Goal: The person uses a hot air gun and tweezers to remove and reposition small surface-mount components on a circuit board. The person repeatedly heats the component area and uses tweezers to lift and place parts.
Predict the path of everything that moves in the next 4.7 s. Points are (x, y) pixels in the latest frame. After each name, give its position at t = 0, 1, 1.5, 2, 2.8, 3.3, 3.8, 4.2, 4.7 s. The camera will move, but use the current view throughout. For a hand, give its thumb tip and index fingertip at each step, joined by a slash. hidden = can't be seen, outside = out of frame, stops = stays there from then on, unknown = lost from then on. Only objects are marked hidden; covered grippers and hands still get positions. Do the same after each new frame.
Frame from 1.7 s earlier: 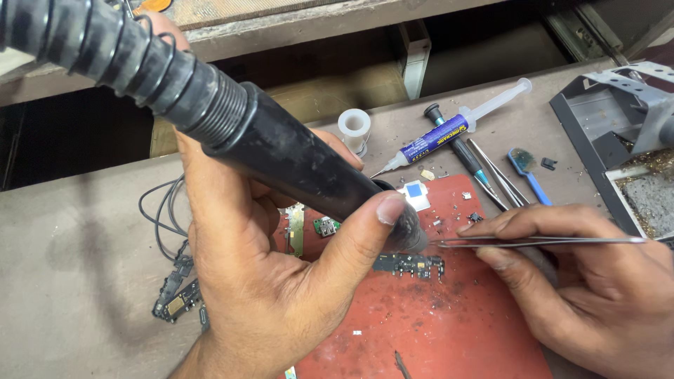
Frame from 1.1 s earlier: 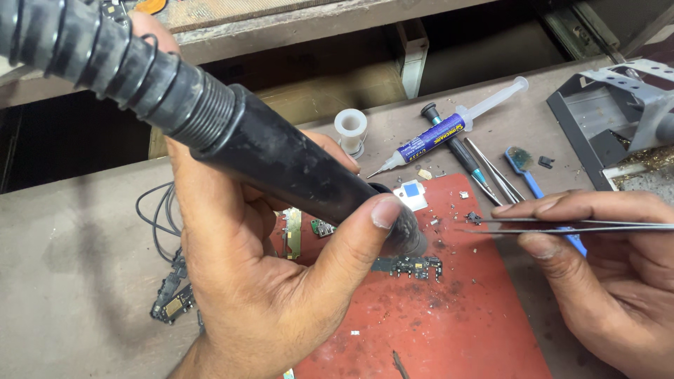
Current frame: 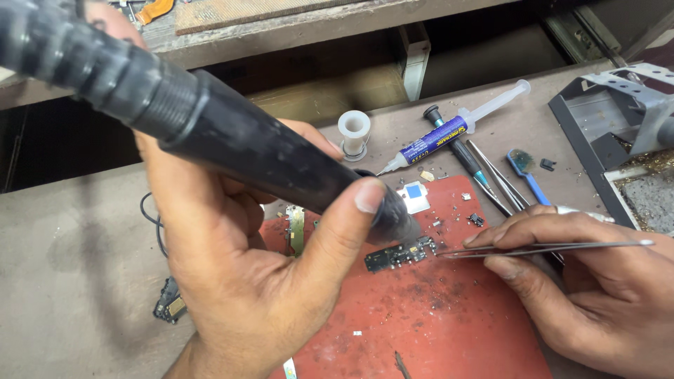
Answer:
black hot air gun: (258, 147) (265, 148) (262, 149) (271, 148) stops
metal tweezers: (546, 247) (552, 210) (533, 230) (536, 237) stops
left hand: (359, 188)/(230, 102) (360, 194)/(211, 88) (359, 187)/(187, 71) (370, 185)/(176, 55) (368, 187)/(172, 59) (370, 183)/(169, 49) (368, 187)/(176, 62) stops
right hand: (500, 258)/(496, 234) (510, 233)/(506, 205) (495, 248)/(487, 228) (493, 251)/(492, 232) (492, 253)/(495, 235) (491, 253)/(491, 234) stops

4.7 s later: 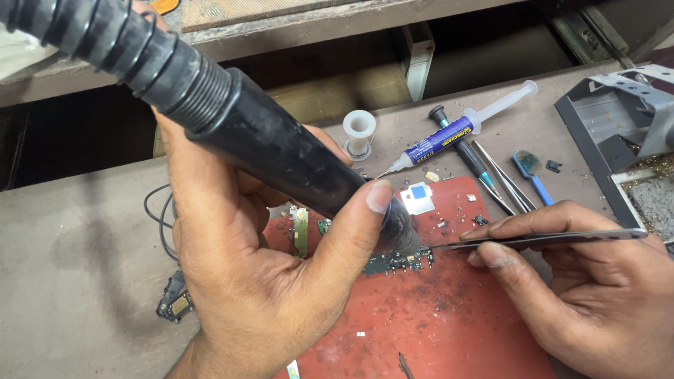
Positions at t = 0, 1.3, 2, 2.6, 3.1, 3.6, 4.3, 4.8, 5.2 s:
black hot air gun: (278, 147) (275, 146) (274, 148) (285, 152) (285, 154) (296, 161) (288, 159) (248, 170) (237, 178)
left hand: (375, 186)/(182, 58) (372, 186)/(190, 57) (372, 185)/(185, 59) (379, 184)/(216, 55) (384, 191)/(241, 75) (388, 197)/(230, 70) (384, 191)/(221, 67) (348, 191)/(206, 100) (334, 196)/(184, 103)

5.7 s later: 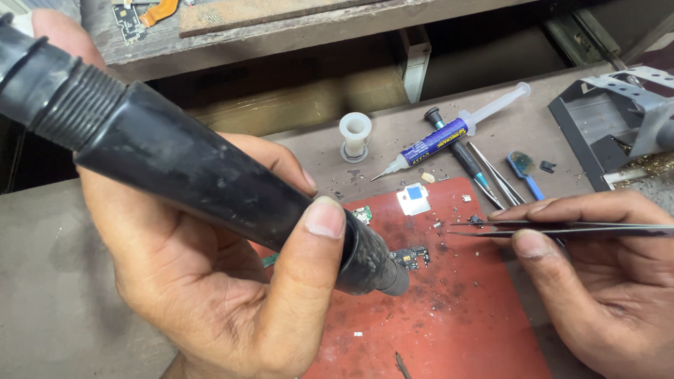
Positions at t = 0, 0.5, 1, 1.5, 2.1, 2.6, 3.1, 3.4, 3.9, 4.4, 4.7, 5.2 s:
black hot air gun: (216, 181) (204, 157) (213, 164) (202, 187) (195, 147) (184, 162) (194, 166) (194, 165) (199, 168) (219, 175) (225, 177) (230, 178)
metal tweezers: (564, 228) (569, 221) (578, 218) (587, 201) (588, 204) (589, 196) (581, 199) (574, 202) (576, 206) (565, 227) (556, 237) (536, 257)
left hand: (322, 191)/(133, 81) (306, 177)/(127, 69) (306, 189)/(140, 86) (294, 194)/(89, 99) (297, 165)/(106, 79) (289, 178)/(118, 104) (298, 180)/(122, 95) (298, 177)/(104, 84) (299, 183)/(117, 92) (316, 195)/(146, 100) (322, 195)/(146, 90) (324, 201)/(118, 84)
right hand: (528, 236)/(542, 214) (529, 235)/(542, 204) (532, 229)/(550, 196) (545, 210)/(602, 152) (549, 215)/(597, 165) (544, 208)/(558, 173) (537, 215)/(550, 179) (530, 219)/(541, 188) (537, 217)/(549, 190) (525, 237)/(540, 209) (511, 253)/(525, 223) (490, 267)/(493, 243)

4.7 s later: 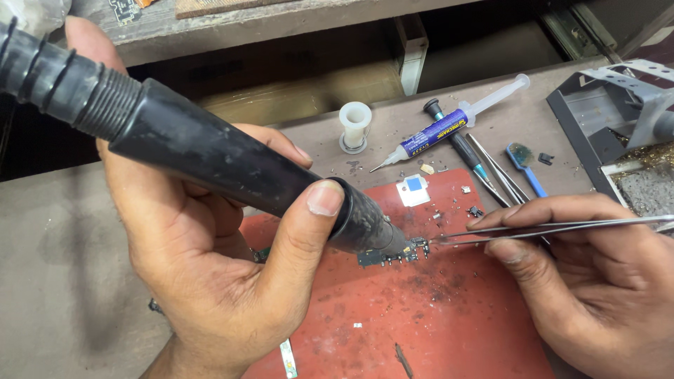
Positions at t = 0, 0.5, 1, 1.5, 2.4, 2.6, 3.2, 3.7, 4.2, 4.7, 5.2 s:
black hot air gun: (225, 160) (231, 161) (239, 164) (237, 162) (234, 163) stops
metal tweezers: (553, 228) (533, 247) (527, 253) (526, 254) (553, 241) (544, 241) (548, 243) stops
left hand: (323, 181)/(146, 71) (324, 187)/(118, 64) (330, 192)/(128, 67) (329, 189)/(124, 65) (327, 187)/(120, 62) (324, 186)/(120, 62) (324, 185)/(113, 62) (324, 185)/(120, 67) (324, 186)/(120, 62) (324, 185)/(111, 60) (325, 182)/(110, 57)
right hand: (509, 244)/(523, 214) (487, 258)/(491, 234) (482, 260)/(485, 235) (479, 262)/(486, 234) (506, 262)/(514, 228) (501, 259)/(505, 230) (504, 261)/(508, 232) (501, 264)/(507, 239) stops

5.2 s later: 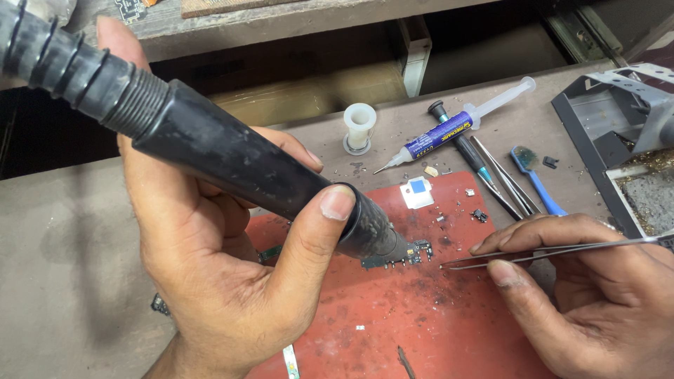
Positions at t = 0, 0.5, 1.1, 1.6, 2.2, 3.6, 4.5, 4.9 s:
black hot air gun: (241, 160) (244, 160) (231, 162) (228, 166) (233, 162) (239, 162) stops
metal tweezers: (552, 251) (547, 250) (530, 245) (524, 247) (524, 248) (526, 249) (524, 255) (524, 255)
left hand: (335, 183)/(124, 57) (335, 186)/(136, 62) (330, 191)/(149, 85) (334, 198)/(204, 127) (338, 196)/(209, 127) (341, 193)/(181, 82) (343, 189)/(170, 75) (345, 192)/(175, 80)
right hand: (503, 262)/(508, 241) (503, 258)/(507, 234) (484, 257)/(486, 233) (476, 257)/(482, 233) (479, 259)/(484, 232) (479, 258)/(487, 230) (478, 261)/(485, 236) (475, 261)/(482, 236)

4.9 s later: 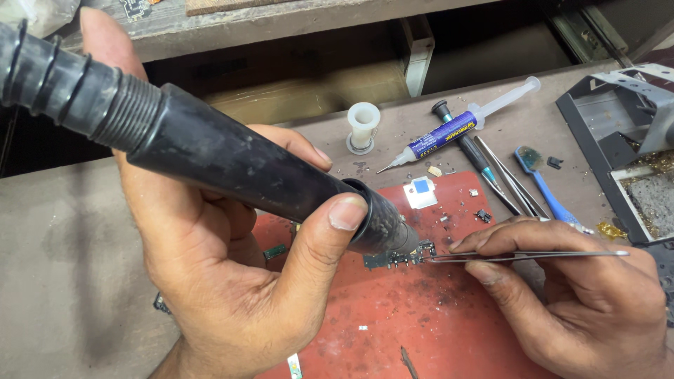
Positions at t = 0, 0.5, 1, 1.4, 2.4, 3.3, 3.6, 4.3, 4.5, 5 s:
left hand: (348, 193)/(174, 78) (348, 195)/(180, 81) (350, 193)/(177, 75) (349, 195)/(181, 77) (351, 196)/(168, 71) (349, 197)/(177, 77) (346, 201)/(196, 92) (349, 196)/(168, 66) (349, 199)/(169, 70) (353, 194)/(154, 58)

